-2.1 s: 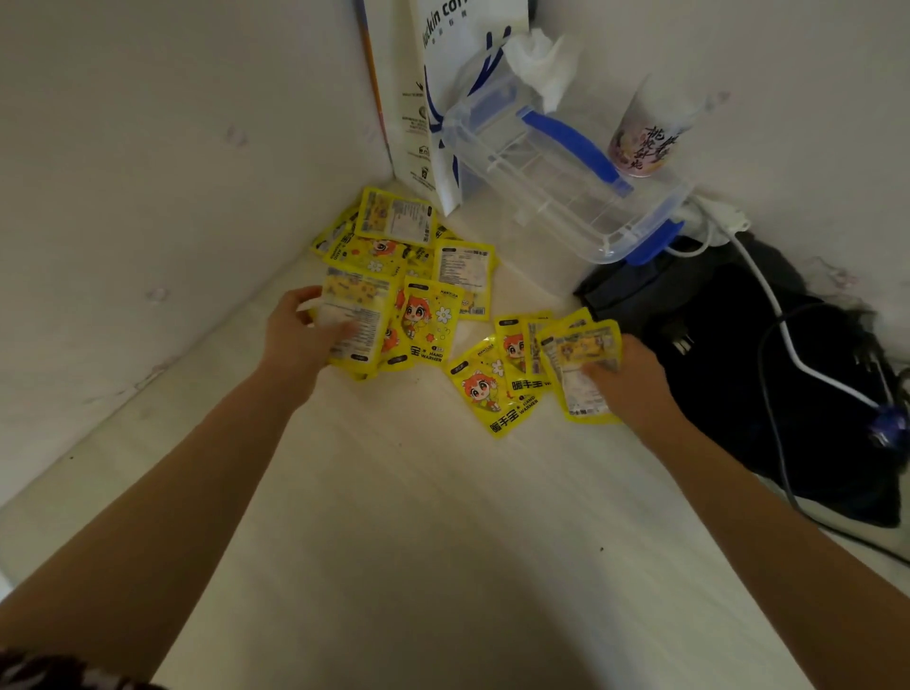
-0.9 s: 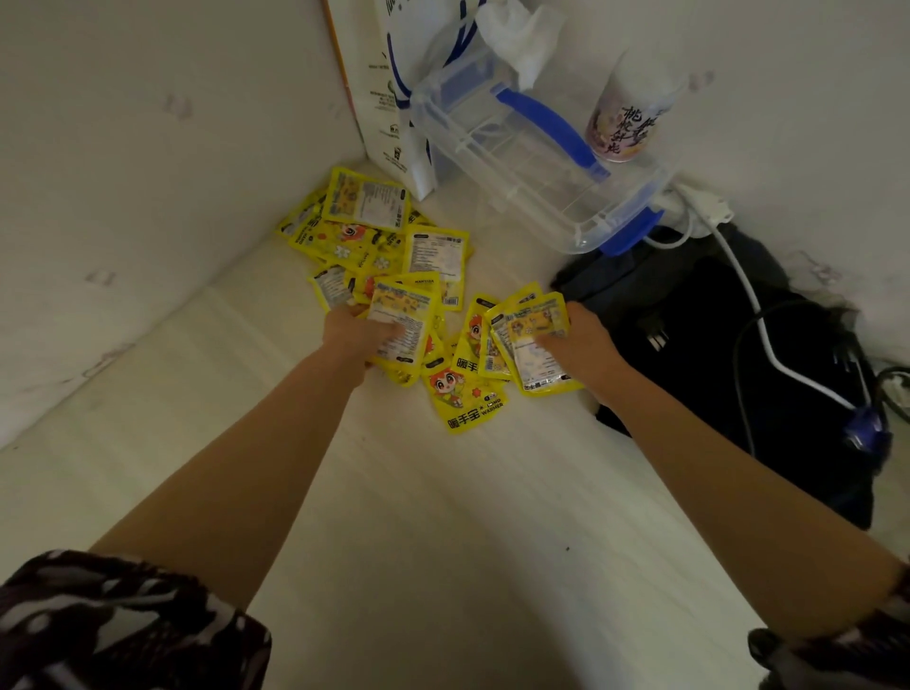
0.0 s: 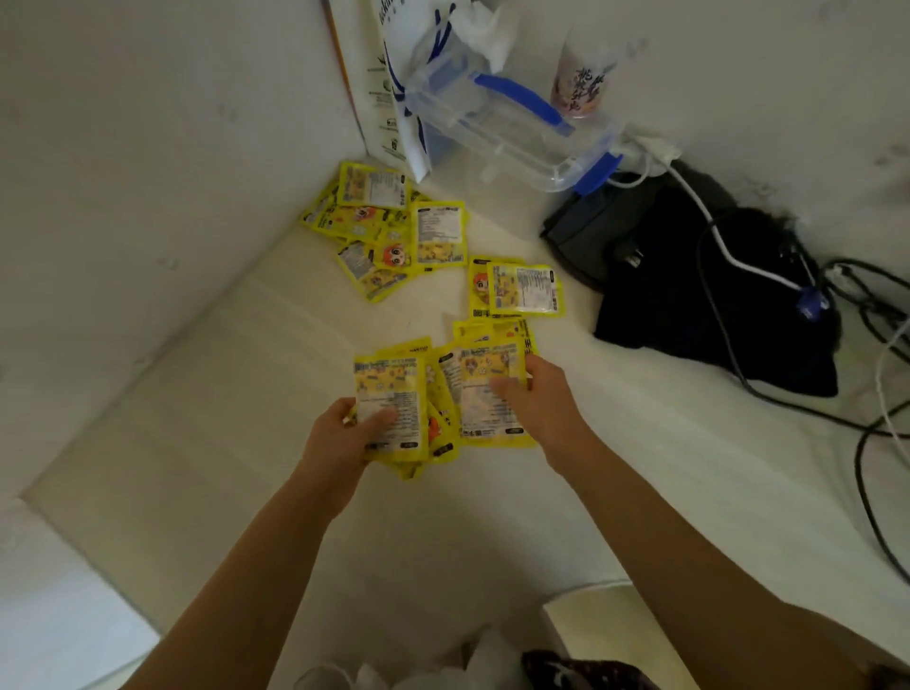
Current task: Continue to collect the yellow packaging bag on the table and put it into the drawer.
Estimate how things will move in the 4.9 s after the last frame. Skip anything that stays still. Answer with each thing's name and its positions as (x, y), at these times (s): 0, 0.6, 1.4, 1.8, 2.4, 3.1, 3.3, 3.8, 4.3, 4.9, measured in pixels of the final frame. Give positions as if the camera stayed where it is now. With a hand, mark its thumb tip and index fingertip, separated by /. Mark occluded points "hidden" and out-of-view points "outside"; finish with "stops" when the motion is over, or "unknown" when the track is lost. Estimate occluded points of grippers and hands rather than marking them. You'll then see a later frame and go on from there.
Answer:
bunch of yellow snack packets: (394, 405) (482, 553) outside outside outside outside outside outside outside outside
bunch of yellow snack packets: (486, 390) (585, 617) outside outside outside outside outside outside outside outside
left hand: (390, 414)/(384, 404) (478, 581)/(474, 564) outside outside outside outside outside outside outside outside
right hand: (495, 374)/(491, 362) (604, 633)/(601, 610) outside outside outside outside outside outside outside outside

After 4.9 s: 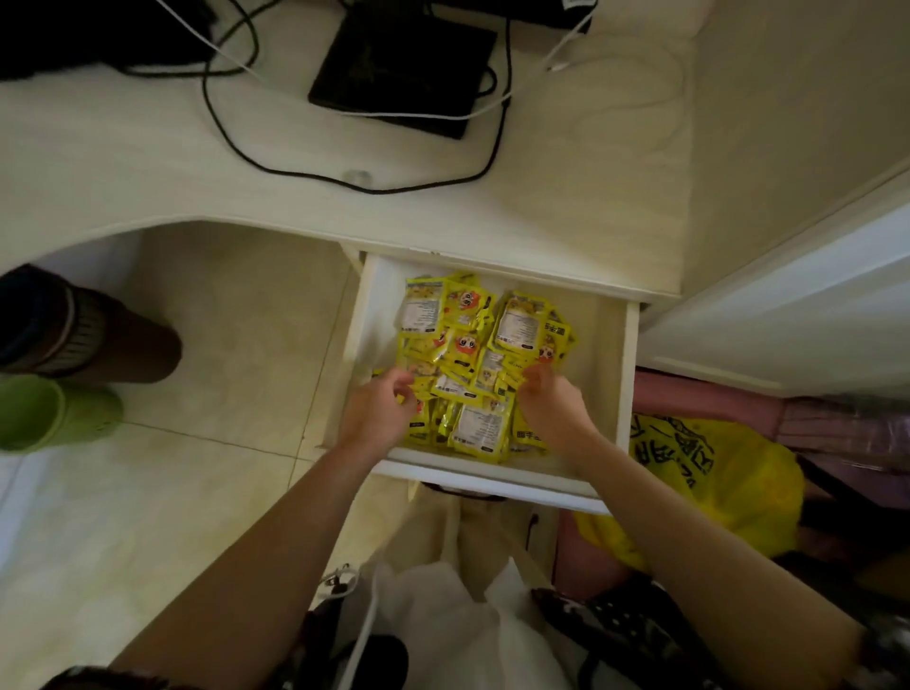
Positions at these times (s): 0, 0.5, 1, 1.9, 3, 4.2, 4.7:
left hand: (412, 394)/(414, 380) (294, 496)/(302, 476) (32, 563)/(49, 537) outside outside outside outside
right hand: (527, 384)/(521, 370) (379, 460)/(379, 433) (151, 503)/(161, 478) outside outside outside outside

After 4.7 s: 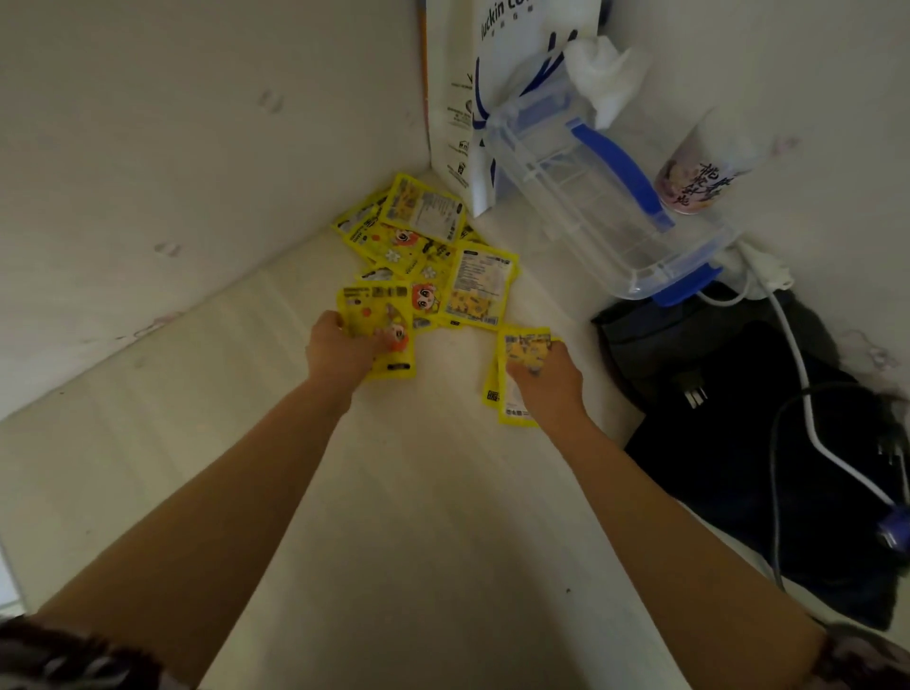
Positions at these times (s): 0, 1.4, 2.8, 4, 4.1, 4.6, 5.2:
bunch of yellow cartoon-print packets: (377, 330) (354, 347) (433, 329) (418, 556) (416, 568) (379, 670) outside
bunch of yellow snack packets: (522, 374) (526, 398) (510, 326) (546, 571) (548, 593) outside outside
left hand: (399, 335)/(361, 328) (378, 345)/(336, 338) (431, 334)/(411, 306) (442, 570)/(431, 540) (440, 583)/(431, 553) outside/(396, 663) outside
right hand: (512, 359)/(533, 355) (517, 378)/(552, 364) (505, 302)/(517, 305) (567, 550)/(563, 532) (571, 572)/(567, 555) outside outside

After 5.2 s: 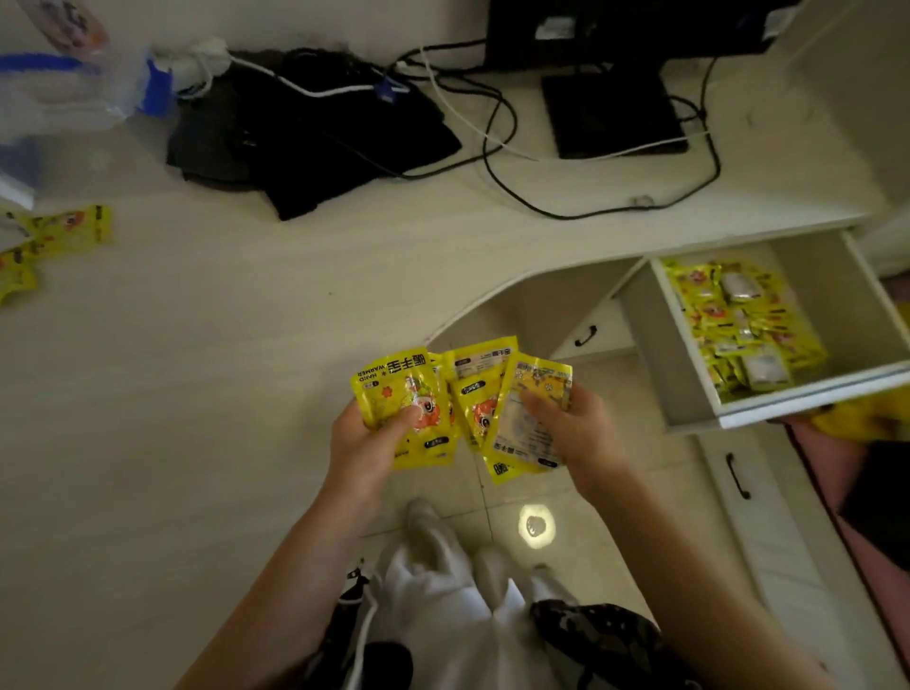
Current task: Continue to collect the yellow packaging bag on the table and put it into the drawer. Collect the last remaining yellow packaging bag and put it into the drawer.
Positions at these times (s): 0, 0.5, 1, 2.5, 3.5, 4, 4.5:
bunch of yellow cartoon-print packets: (407, 408) (655, 517) (812, 491) (768, 330) (750, 357) stops
bunch of yellow snack packets: (512, 410) (745, 551) (897, 554) (838, 318) (794, 338) stops
left hand: (418, 410)/(410, 395) (671, 523)/(655, 504) (833, 500)/(811, 479) (803, 313)/(728, 326) (751, 363)/(732, 357) (807, 402)/(792, 391) (781, 521)/(756, 507)
right hand: (525, 395)/(523, 390) (784, 546)/(782, 537) outside (855, 300)/(856, 298) (875, 329)/(853, 328) (855, 348)/(829, 344) (799, 448)/(766, 441)

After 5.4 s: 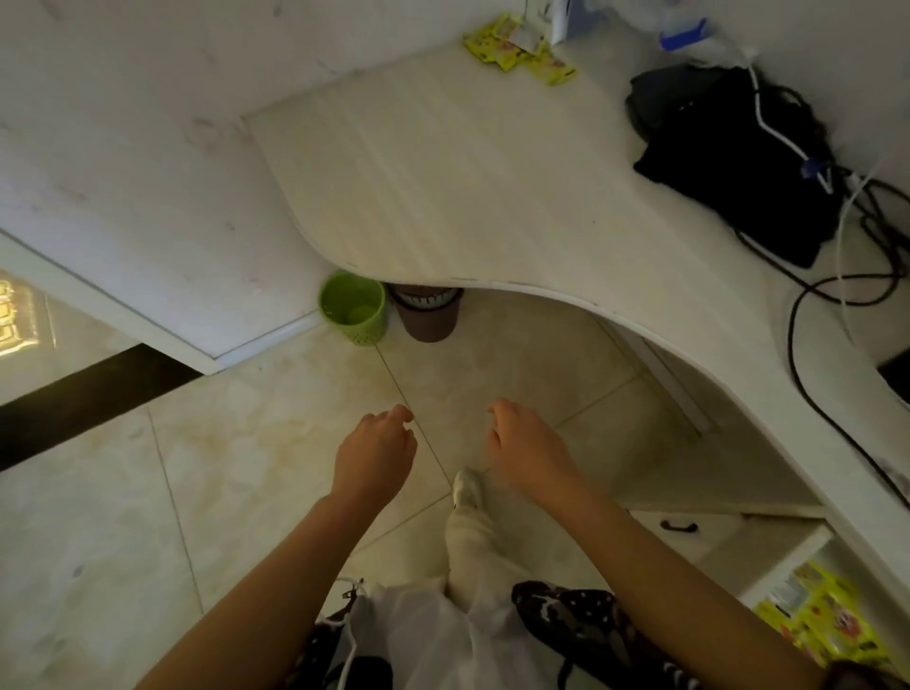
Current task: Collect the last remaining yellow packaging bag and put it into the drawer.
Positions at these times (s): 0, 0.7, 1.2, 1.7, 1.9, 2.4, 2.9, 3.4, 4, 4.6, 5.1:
bunch of yellow cartoon-print packets: (492, 48) (492, 48) (492, 48) (492, 48) (492, 48) (492, 48) (502, 51) (494, 71) (471, 72) (478, 86) (462, 79)
bunch of yellow snack packets: (518, 33) (518, 33) (518, 33) (518, 33) (518, 33) (518, 33) (512, 31) (516, 41) (549, 56) (543, 68) (543, 69)
left hand: (407, 423)/(410, 409) (415, 200)/(416, 199) (416, 117)/(420, 120) (451, 66)/(453, 71) (463, 54)/(464, 58) (486, 39)/(488, 37) (493, 48)/(492, 52) (491, 73)/(489, 50) (470, 65)/(467, 61) (479, 79)/(483, 68) (464, 76)/(458, 65)
right hand: (493, 421)/(490, 405) (480, 203)/(480, 194) (486, 124)/(492, 119) (514, 69)/(516, 66) (526, 52)/(528, 50) (534, 29)/(536, 29) (521, 41)/(530, 22) (533, 44)/(532, 37) (563, 55)/(566, 55) (554, 65)/(561, 66) (552, 65)/(560, 66)

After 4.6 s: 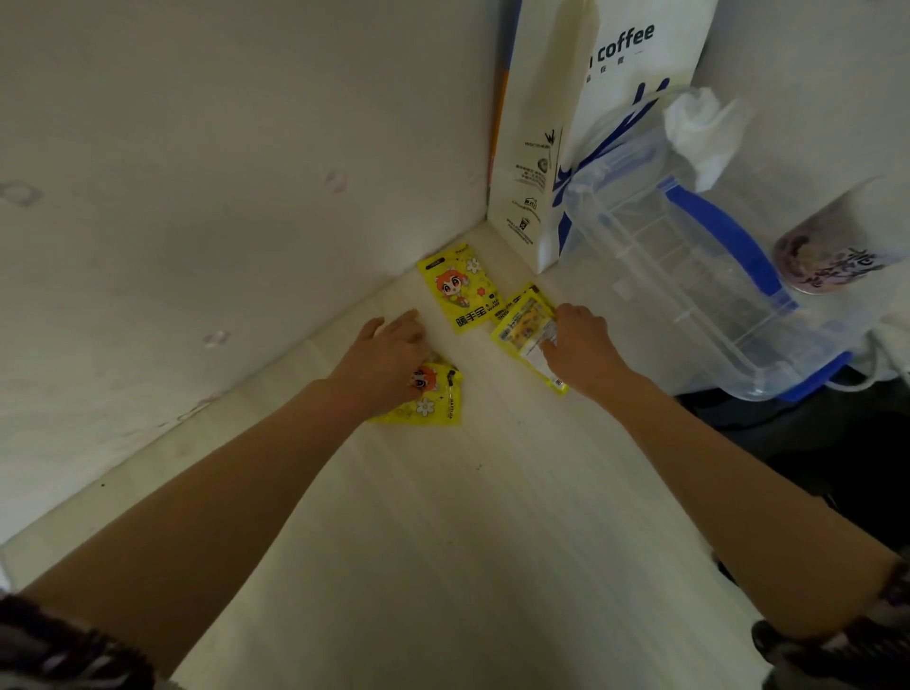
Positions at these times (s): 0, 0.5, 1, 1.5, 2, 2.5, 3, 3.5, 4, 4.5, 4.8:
bunch of yellow cartoon-print packets: (424, 393) (395, 401) (408, 327) (400, 314) (392, 375) (388, 581) outside outside outside outside outside
bunch of yellow snack packets: (529, 334) (531, 350) (487, 278) (463, 285) (488, 344) (492, 600) outside outside outside hidden outside
left hand: (425, 387)/(428, 349) (398, 398)/(384, 370) (405, 322)/(388, 310) (398, 307)/(378, 295) (383, 365)/(365, 356) (383, 571)/(362, 557) outside outside outside outside outside
right hand: (548, 338)/(557, 328) (546, 354)/(559, 342) (493, 279)/(504, 272) (465, 289)/(478, 264) (485, 345)/(494, 329) (491, 606)/(501, 588) outside outside outside unknown

